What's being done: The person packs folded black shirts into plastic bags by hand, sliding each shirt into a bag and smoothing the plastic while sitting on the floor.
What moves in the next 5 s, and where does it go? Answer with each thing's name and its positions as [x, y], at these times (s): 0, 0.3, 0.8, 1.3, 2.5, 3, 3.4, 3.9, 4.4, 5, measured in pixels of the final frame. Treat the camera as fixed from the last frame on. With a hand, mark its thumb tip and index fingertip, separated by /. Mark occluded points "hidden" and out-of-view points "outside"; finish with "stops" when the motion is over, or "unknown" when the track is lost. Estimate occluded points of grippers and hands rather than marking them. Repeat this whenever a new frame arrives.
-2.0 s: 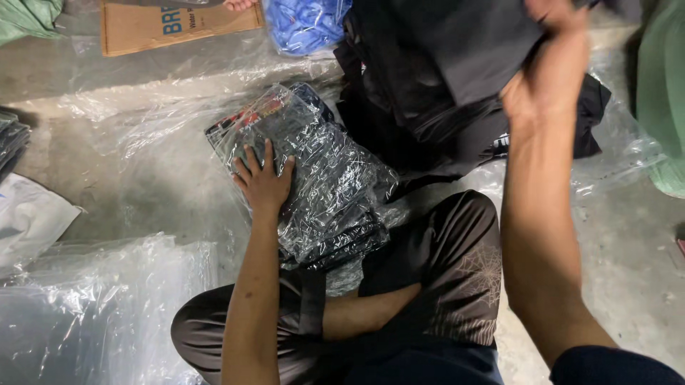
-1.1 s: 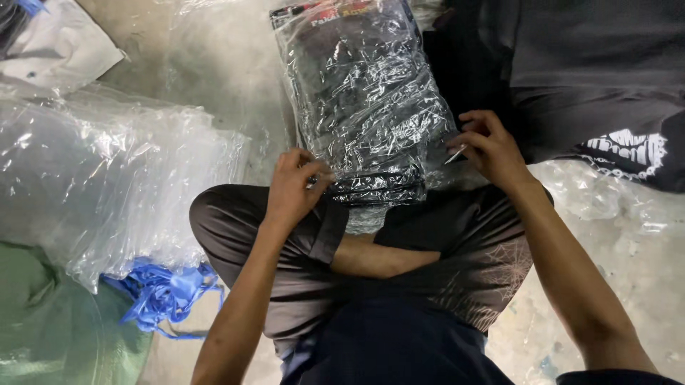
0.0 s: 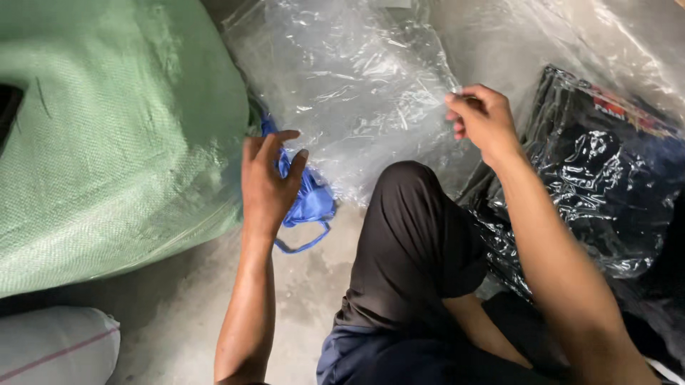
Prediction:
clear plastic bag: [359, 80] [323, 76] [339, 88] [355, 79] stops
folded black shirt: [605, 171] [605, 171] [605, 171] [605, 171] [605, 171] [605, 171] [605, 171] [605, 171] [605, 171] [582, 229]
clear plastic bag: [605, 171] [605, 171] [605, 171] [605, 171] [623, 185] [614, 182] [628, 184] [616, 191] [609, 190] [588, 200]
left hand: [302, 153]/[297, 138] [366, 79]/[328, 52] [364, 106]/[338, 93] [586, 93]/[567, 71] [655, 210]/[646, 160] [653, 207]/[644, 159] [651, 203]/[641, 155] [654, 204]/[640, 155] [646, 202]/[618, 159] [625, 172]/[609, 140]
right hand: [448, 104]/[454, 106] [411, 98]/[416, 95] [448, 137]/[459, 132] [649, 290]/[658, 286] [632, 313]/[645, 311] [574, 280]/[585, 260] [635, 273]/[670, 264] [543, 284]/[542, 268] [584, 259]/[578, 259] [587, 299]/[576, 304]

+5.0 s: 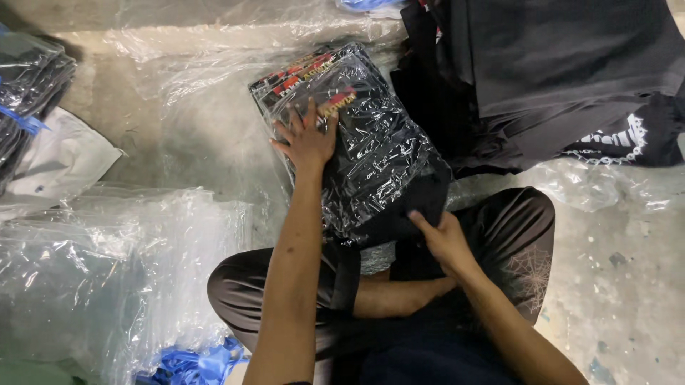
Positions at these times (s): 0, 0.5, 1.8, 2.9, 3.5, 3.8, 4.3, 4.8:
folded black shirt: [375, 166] [556, 195] [590, 44] stops
clear plastic bag: [351, 150] [349, 154] [340, 143] [76, 300] [102, 263] [88, 278] stops
clear plastic bag: hidden hidden hidden [320, 137] [320, 137] [336, 119] [346, 127] [346, 124]
left hand: [337, 121]/[312, 108] [359, 146]/[330, 124] [322, 224]/[315, 222] outside [141, 259]/[106, 273] [100, 224]/[42, 235] [370, 159]/[347, 131] [361, 132]/[333, 106]
right hand: [412, 218]/[415, 225] [601, 204]/[610, 156] [426, 181]/[432, 180] [125, 240]/[131, 227] [253, 222]/[264, 207] [418, 152]/[427, 142] [418, 168]/[429, 158] [428, 163]/[431, 153]

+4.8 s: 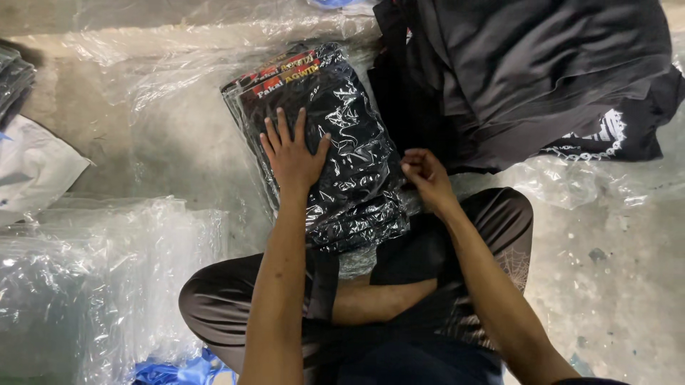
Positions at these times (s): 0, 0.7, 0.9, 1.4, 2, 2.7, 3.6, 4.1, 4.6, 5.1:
folded black shirt: [318, 134] [318, 134] [318, 134] [318, 134] [318, 134] [318, 134] [318, 134] [318, 134] [318, 134] [328, 152]
clear plastic bag: [318, 134] [318, 133] [318, 131] [316, 131] [317, 136] [320, 142] [316, 145] [323, 148] [321, 143] [319, 143]
left hand: [332, 143]/[303, 117] [330, 142]/[301, 117] [330, 143]/[300, 119] [328, 140]/[297, 116] [327, 141]/[296, 118] [329, 140]/[298, 117] [331, 142]/[299, 119] [330, 138]/[299, 117] [324, 139]/[297, 122] [304, 128]/[284, 118]
right hand: [403, 172]/[406, 161] [410, 174]/[411, 172] [395, 172]/[402, 164] [414, 172]/[417, 164] [397, 169]/[400, 155] [426, 208]/[427, 204] [355, 219]/[359, 186] [344, 262]/[342, 265] [354, 197]/[358, 195] [337, 188]/[351, 203]

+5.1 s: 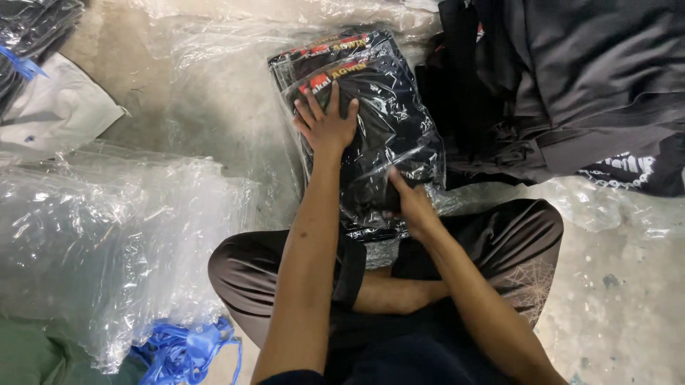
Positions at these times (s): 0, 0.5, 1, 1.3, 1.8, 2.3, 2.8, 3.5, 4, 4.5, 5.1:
folded black shirt: [369, 137] [591, 244] outside [639, 65] stops
clear plastic bag: [364, 126] [372, 146] [376, 144] [371, 143] [371, 143] [367, 132] [310, 162] [69, 270] [87, 232] [102, 238] [102, 238]
clear plastic bag: hidden hidden hidden hidden hidden hidden hidden [345, 119] [345, 119] [360, 115] [364, 112]
left hand: [358, 107]/[336, 94] [376, 120]/[347, 104] [382, 141]/[356, 114] [381, 142]/[353, 116] [357, 272]/[345, 206] [332, 210]/[327, 216] [270, 247]/[264, 243] outside [141, 216]/[109, 225] [28, 170]/[48, 177] [382, 144]/[363, 118]
right hand: [386, 169]/[391, 189] [648, 224]/[596, 207] outside [652, 115]/[633, 106] [472, 232]/[472, 198] [439, 190]/[451, 191] [391, 190]/[394, 189] [121, 221]/[134, 211] [412, 212]/[415, 205] [438, 157]/[433, 159] [428, 174]/[438, 157]

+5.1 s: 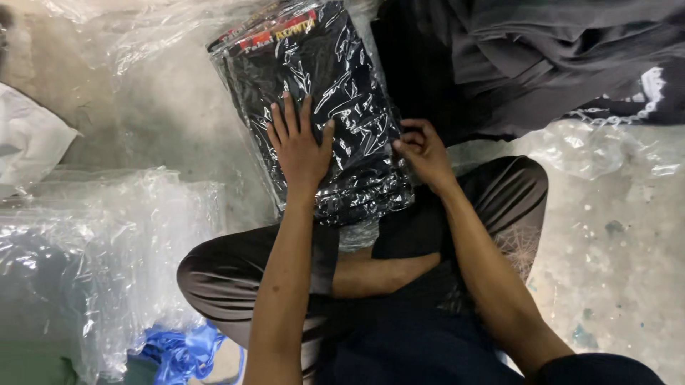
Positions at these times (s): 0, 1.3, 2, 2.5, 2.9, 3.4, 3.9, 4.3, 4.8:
folded black shirt: [310, 96] [310, 96] [310, 96] [310, 96] [320, 108] [444, 230] [502, 117] [559, 8] [559, 8]
clear plastic bag: [310, 96] [316, 103] [313, 103] [322, 103] [310, 91] [314, 114] [328, 121] stops
left hand: [334, 129]/[309, 103] [349, 133]/[288, 81] [346, 133]/[287, 83] [343, 131]/[286, 81] [324, 102]/[275, 77] [309, 98]/[282, 77] [340, 138]/[304, 110] [339, 138]/[302, 112] [277, 245]/[275, 201]
right hand: [395, 150]/[405, 129] [367, 167]/[367, 163] [337, 186]/[332, 183] [381, 179]/[374, 173] [343, 148]/[357, 164] [503, 248]/[492, 229] unknown

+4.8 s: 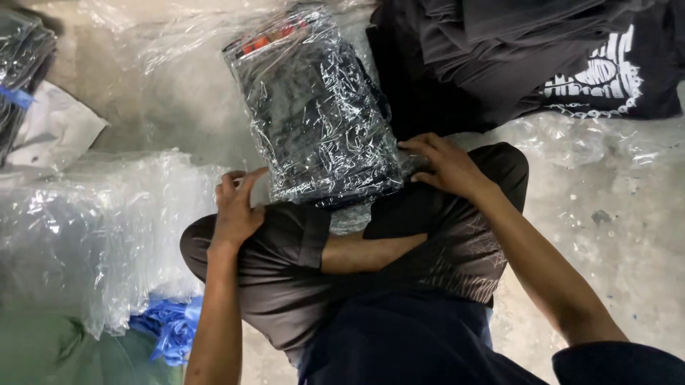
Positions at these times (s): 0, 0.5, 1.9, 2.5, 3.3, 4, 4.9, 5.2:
clear plastic bag: [319, 118] [313, 106] [53, 251] [62, 239] stops
left hand: [269, 215]/[268, 174] [282, 184]/[276, 184] [106, 218]/[75, 238] [73, 227]/[72, 214] [327, 105]/[302, 79] [327, 95]/[299, 71] [327, 104]/[279, 64] [327, 99]/[276, 64]
right hand: [412, 184]/[405, 150] [385, 142]/[397, 144] [143, 208]/[156, 197] [395, 150]/[404, 144] [377, 134]/[386, 123] [373, 110]/[380, 108] [331, 147]/[326, 143] [341, 165]/[337, 153]

